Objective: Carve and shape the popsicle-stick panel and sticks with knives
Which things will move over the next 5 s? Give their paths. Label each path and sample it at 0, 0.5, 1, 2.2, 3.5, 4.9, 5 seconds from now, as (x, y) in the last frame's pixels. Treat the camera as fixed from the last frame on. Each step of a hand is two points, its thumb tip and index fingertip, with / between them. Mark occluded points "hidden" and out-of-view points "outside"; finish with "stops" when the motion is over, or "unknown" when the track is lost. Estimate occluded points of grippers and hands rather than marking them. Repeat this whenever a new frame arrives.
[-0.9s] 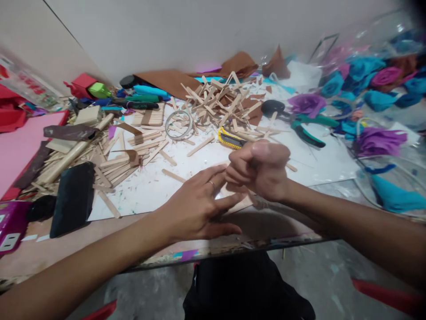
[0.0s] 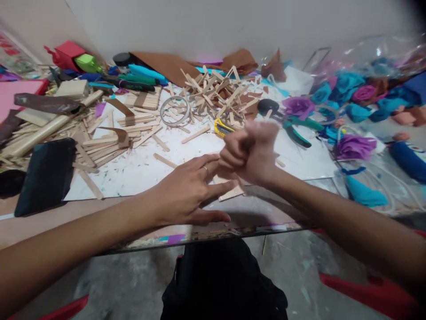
wooden-handled carving knife: (248, 143) (246, 140) hidden (251, 144) (273, 120) (272, 124) (270, 125)
left hand: (226, 218)/(237, 185) (226, 219)/(237, 184) (224, 218)/(236, 183) (226, 217)/(237, 184) (209, 184)/(215, 177) (195, 187)/(212, 188) (196, 191)/(216, 191)
right hand: (253, 102)/(252, 159) (254, 93)/(246, 157) unknown

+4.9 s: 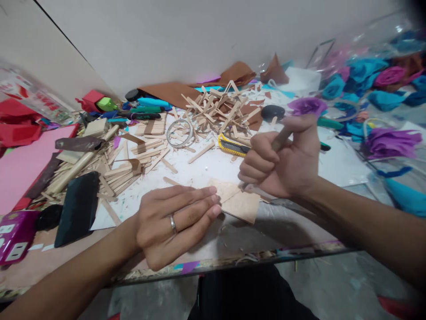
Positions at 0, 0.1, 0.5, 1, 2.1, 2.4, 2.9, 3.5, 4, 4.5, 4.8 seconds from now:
wooden-handled carving knife: (276, 145) (274, 146) (279, 140) (258, 148) (250, 148) (251, 148) (252, 147) (250, 148) (245, 151) stops
left hand: (204, 216)/(222, 215) (205, 220)/(225, 218) (212, 224)/(225, 216) (205, 206)/(217, 198) (204, 200)/(215, 193) (205, 202)/(215, 193) (205, 201)/(216, 192) (202, 199)/(216, 190) (199, 199)/(213, 188) (195, 193)/(209, 183) (198, 192)/(211, 182)
right hand: (296, 93)/(285, 160) (297, 95)/(284, 162) (296, 88)/(286, 156) (287, 79)/(242, 148) (248, 120)/(240, 150) (253, 113)/(240, 149) (255, 110)/(239, 148) (254, 110)/(239, 149) (243, 127)/(239, 151) (243, 127)/(233, 150) (243, 127)/(232, 150)

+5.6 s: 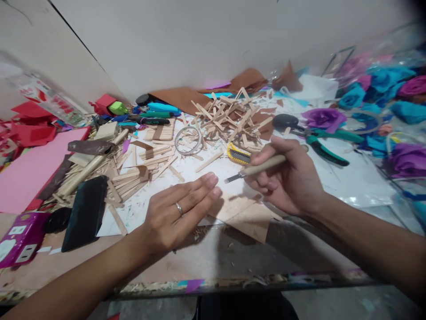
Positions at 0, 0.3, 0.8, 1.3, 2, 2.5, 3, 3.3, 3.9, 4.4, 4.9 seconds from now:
wooden-handled carving knife: (266, 164) (285, 163) (288, 168) (273, 163) (269, 167) (271, 165) (274, 162) (276, 160) (271, 182) (257, 178) (275, 206)
left hand: (206, 206)/(218, 193) (215, 210)/(223, 199) (233, 227)/(235, 227) (237, 234)/(244, 222) (236, 229)/(246, 219) (241, 230)/(245, 225) (237, 228)/(241, 228) (240, 228)/(246, 221) (238, 230)/(246, 224) (239, 228)/(243, 225) (241, 228)/(244, 228)
right hand: (266, 135)/(258, 163) (289, 119)/(271, 167) (288, 123)/(286, 185) (267, 122)/(276, 181) (266, 121)/(272, 181) unknown

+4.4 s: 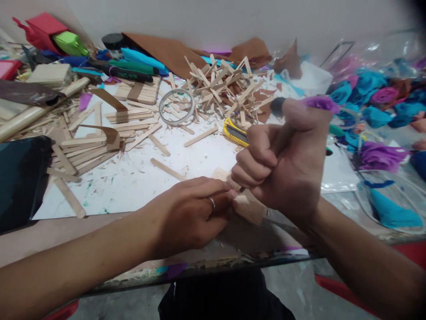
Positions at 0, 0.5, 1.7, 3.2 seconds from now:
wooden-handled carving knife: (280, 142) (307, 174) hidden (247, 192)

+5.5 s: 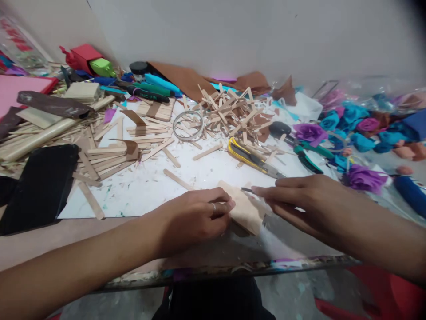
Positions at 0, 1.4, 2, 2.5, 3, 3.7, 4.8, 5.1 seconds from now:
wooden-handled carving knife: (252, 191) hidden hidden (247, 172) (266, 180) (281, 177) (291, 185) (305, 162)
left hand: (228, 214)/(235, 215) (230, 213)/(237, 212) (233, 213)/(235, 216) (234, 215)/(240, 213) (225, 211)/(234, 204) (224, 209)/(233, 207) (227, 197)/(227, 199) (225, 197)/(226, 198)

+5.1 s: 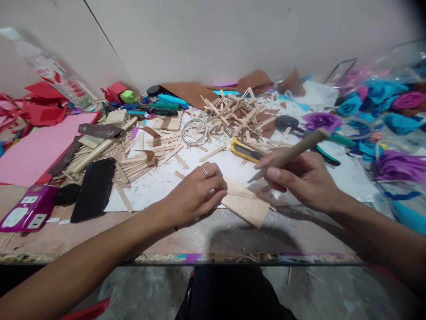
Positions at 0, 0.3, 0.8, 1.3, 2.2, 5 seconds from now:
wooden-handled carving knife: (290, 154) (286, 173) (287, 181) (287, 181) (283, 182) hidden
square popsicle-stick panel: (246, 203) (247, 204) (249, 208) (249, 208) (251, 210) (263, 214)
left hand: (226, 193)/(227, 194) (223, 195)/(230, 194) (241, 229)/(243, 207) (237, 235)/(249, 207) (238, 239)/(250, 207) (423, 133)/(367, 143)
right hand: (263, 173)/(260, 172) (256, 184)/(254, 185) (257, 188)/(269, 202) (255, 187)/(262, 197) (254, 189)/(271, 203) (249, 166)/(271, 181)

